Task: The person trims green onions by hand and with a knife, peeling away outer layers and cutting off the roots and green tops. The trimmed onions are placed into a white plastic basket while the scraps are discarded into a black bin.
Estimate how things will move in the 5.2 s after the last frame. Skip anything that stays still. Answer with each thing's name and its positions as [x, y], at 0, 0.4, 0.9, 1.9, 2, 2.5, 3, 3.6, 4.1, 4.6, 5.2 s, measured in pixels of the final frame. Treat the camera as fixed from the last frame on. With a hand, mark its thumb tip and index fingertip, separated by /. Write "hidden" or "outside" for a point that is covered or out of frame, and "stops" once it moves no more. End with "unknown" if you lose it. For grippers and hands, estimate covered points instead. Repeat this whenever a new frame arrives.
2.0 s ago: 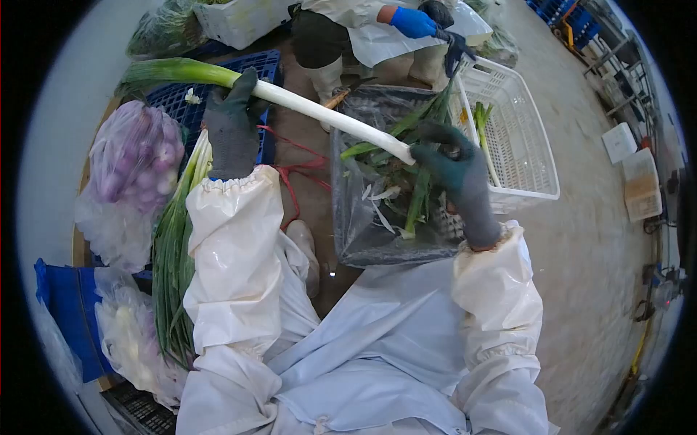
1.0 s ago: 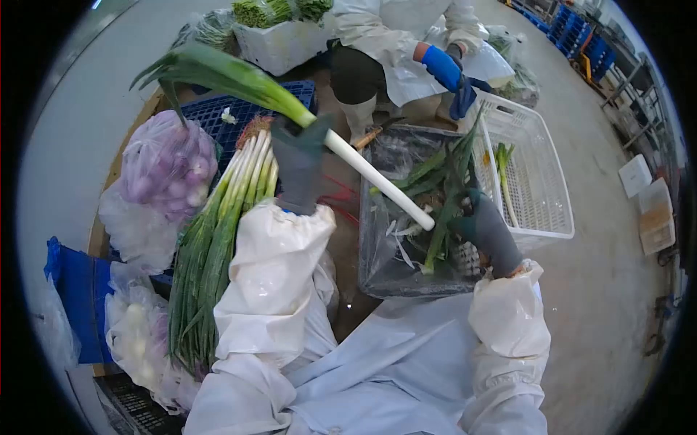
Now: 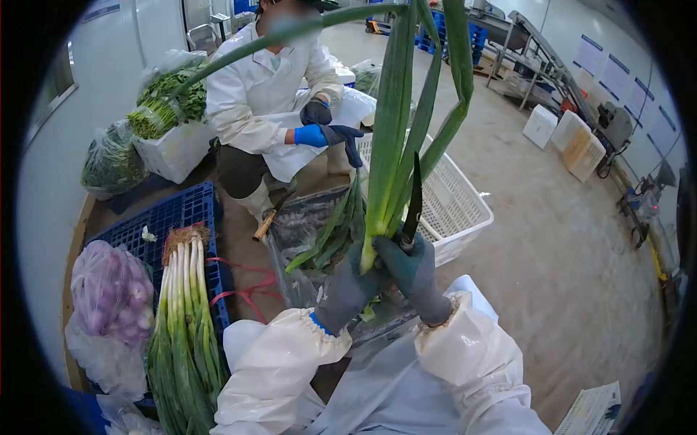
thick green onion: [368, 257] [381, 252] [374, 259] [354, 256] [349, 254] [345, 248] [351, 241] [346, 246] [342, 239] [347, 250] [349, 240]
curved knife with wooden handle: [412, 217] [421, 216] [414, 217] [420, 207] [400, 207] [379, 228] [370, 247] [380, 238] [402, 207] [409, 217] [396, 217]
left hand: [383, 269]/[383, 246] [392, 258]/[389, 238] [390, 269]/[383, 249] [372, 269]/[363, 271] [367, 266]/[361, 267] [358, 253]/[356, 230] [360, 256]/[356, 232] [361, 248]/[353, 227] [348, 242]/[339, 218] [358, 257]/[353, 225] [357, 242]/[359, 228]
right hand: [381, 239]/[379, 235] [397, 239]/[392, 238] [390, 239]/[386, 235] [389, 222]/[384, 209] [378, 223]/[374, 225] [353, 247]/[357, 236] [354, 252]/[360, 239] [353, 258]/[360, 253] [372, 227]/[377, 214] [388, 220]/[380, 219] [368, 228]/[365, 230]

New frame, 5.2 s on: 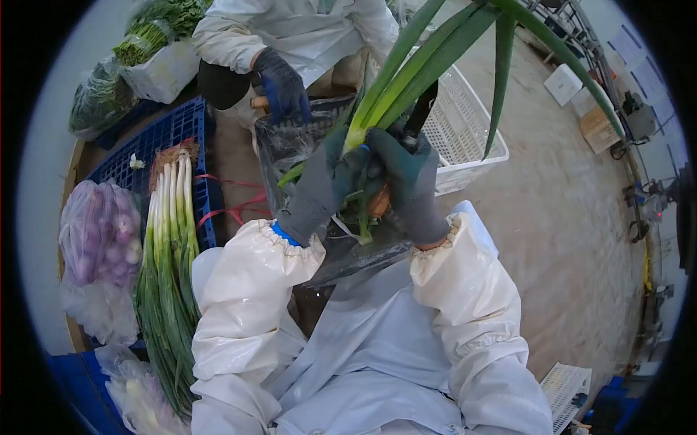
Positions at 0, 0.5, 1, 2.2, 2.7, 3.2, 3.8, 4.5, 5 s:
thick green onion: [353, 144] [360, 153] [333, 159] [257, 179] [245, 134] [232, 173] [274, 140] [292, 128] [305, 129]
curved knife with wooden handle: [416, 122] [407, 129] [405, 128] [330, 167] [323, 176] [306, 186] [342, 189] [348, 172] [364, 162]
left hand: [364, 147]/[367, 132] [346, 133]/[362, 148] [330, 137]/[335, 156] [295, 175]/[290, 154] [256, 132]/[250, 109] [154, 96]/[192, 86] [224, 103]/[247, 95] [232, 113]/[242, 112] [248, 114]/[259, 112]
right hand: [379, 130]/[375, 133] [383, 154]/[383, 129] [395, 134]/[381, 134] [319, 184]/[318, 189] [309, 201]/[307, 199] [300, 228]/[296, 221] [315, 208]/[323, 188] [321, 199]/[328, 186] [331, 199]/[331, 196]

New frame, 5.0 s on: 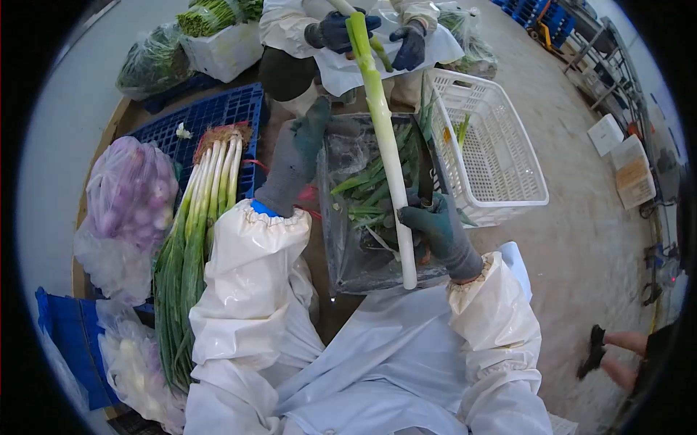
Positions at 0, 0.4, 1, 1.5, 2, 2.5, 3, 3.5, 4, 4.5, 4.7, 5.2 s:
thick green onion: [387, 144] [374, 148] [385, 163] [384, 166] [379, 150] [394, 148] [362, 151] [376, 152] [511, 158] [490, 142] hidden hidden
curved knife with wooden handle: [436, 187] [404, 190] [428, 184] [432, 195] [459, 176] [444, 196] [406, 196] [420, 194] [547, 166] [524, 138] [512, 162] [447, 185]
left hand: [334, 115]/[342, 115] [344, 117]/[362, 124] [347, 126]/[349, 121] [358, 124]/[357, 114] [313, 124]/[320, 125] [349, 112]/[358, 111] [281, 100]/[289, 100] [338, 132]/[338, 118] [324, 128]/[329, 125] [338, 134]/[338, 127] [351, 147]/[349, 142] [247, 93]/[245, 85]
right hand: [400, 215]/[398, 211] [394, 220]/[391, 213] [408, 232]/[402, 216] [421, 228]/[409, 221] [431, 226]/[419, 213] [423, 208]/[430, 189] [406, 216]/[412, 194] [405, 215]/[411, 193] [516, 171]/[512, 170] [507, 145]/[511, 157] [501, 158]/[499, 162] [422, 205]/[420, 198]

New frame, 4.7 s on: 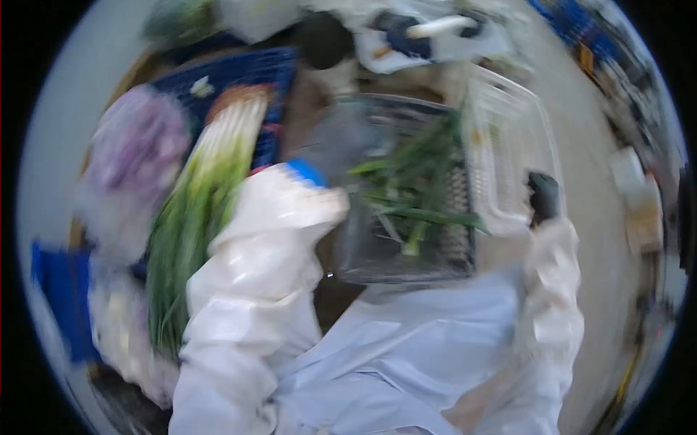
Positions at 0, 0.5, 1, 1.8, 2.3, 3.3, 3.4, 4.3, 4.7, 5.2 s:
long green onion: hidden hidden [182, 201] [189, 175] [173, 166] [394, 177] [393, 178] [352, 155] [353, 151] [356, 161]
curved knife with wooden handle: [541, 179] [481, 194] [445, 197] [422, 212] [435, 214] [523, 204] [529, 202] [486, 190] [443, 205] [437, 193]
left hand: [385, 132]/[383, 126] [278, 52]/[276, 43] [185, 204]/[186, 202] [203, 180]/[195, 181] [174, 185]/[169, 175] [329, 174]/[345, 157] [332, 171]/[344, 155] [428, 168]/[421, 152] [425, 162]/[416, 143] [432, 184]/[424, 168]
right hand: [532, 172]/[528, 176] [451, 210]/[448, 201] [422, 214]/[422, 209] [408, 218]/[411, 211] [418, 215]/[420, 206] [499, 204]/[493, 198] [504, 197]/[497, 194] [466, 199]/[459, 195] [428, 213]/[426, 210] [425, 206]/[418, 211]

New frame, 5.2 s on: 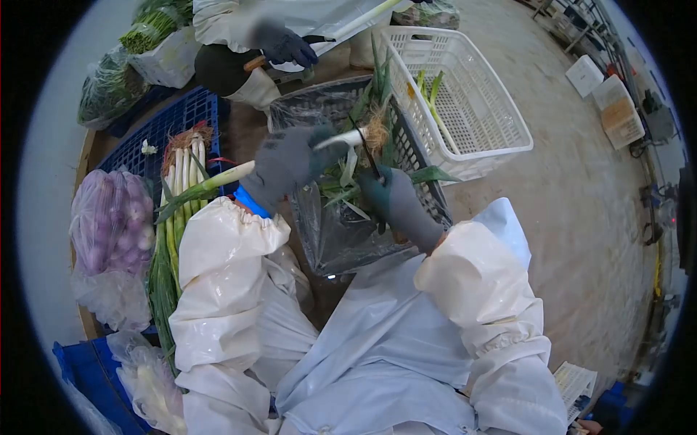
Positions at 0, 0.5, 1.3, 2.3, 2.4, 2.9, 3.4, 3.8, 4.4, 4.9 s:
long green onion: [272, 162] [252, 186] [272, 168] [316, 145] [307, 144] [316, 149] [217, 150] [221, 150] [282, 158] [272, 167]
curved knife with wooden handle: [371, 161] [391, 144] [445, 112] [342, 120] [330, 133] [372, 107] [456, 92] [409, 137] [296, 144] [318, 173]
left hand: [349, 155]/[342, 142] [360, 178]/[353, 160] [219, 169]/[230, 159] [311, 150]/[309, 128] [302, 137]/[304, 121] [292, 132]/[296, 128] [156, 137]/[162, 135] [196, 139]/[170, 121] [274, 158]/[261, 126] [239, 128]/[238, 117]
right hand: [362, 178]/[361, 185] [371, 163]/[369, 172] [416, 143]/[405, 130] [331, 150]/[333, 139] [327, 152]/[333, 134] [350, 127]/[351, 139] [432, 104]/[430, 113] [382, 151]/[387, 141] [295, 177]/[297, 148] [296, 186]/[300, 163]

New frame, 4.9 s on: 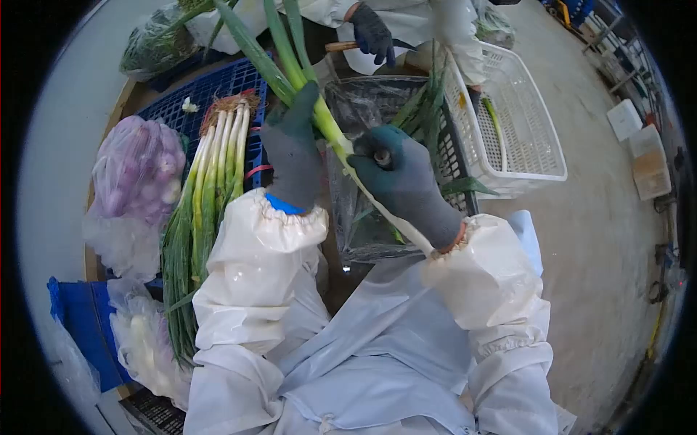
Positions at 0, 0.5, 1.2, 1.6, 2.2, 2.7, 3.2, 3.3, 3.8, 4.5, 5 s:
long green onion: [335, 139] [286, 107] [282, 118] [309, 111] [280, 110] [273, 108] [282, 105] [286, 104] [297, 110] [287, 103] [284, 109]
curved knife with wooden handle: [379, 154] [545, 106] [671, 182] [378, 108] [442, 81] [619, 160] [301, 96] [294, 96] [348, 82] [564, 124] [301, 106]
left hand: [310, 94]/[310, 84] [226, 93]/[226, 85] [215, 92]/[221, 94] [266, 86]/[276, 81] [237, 74]/[237, 77] [223, 77]/[221, 88] [261, 76]/[260, 77] [277, 82]/[263, 83] [270, 75]/[268, 85] [239, 79]/[240, 83] [261, 81]/[259, 80]
right hand: [356, 162]/[363, 141] [500, 107]/[497, 110] [666, 154]/[657, 139] [344, 120]/[354, 93] [397, 111]/[399, 106] [596, 133]/[590, 124] [294, 124]/[307, 99] [292, 122]/[301, 102] [319, 93]/[326, 95] [542, 108]/[533, 111] [305, 122]/[308, 108]

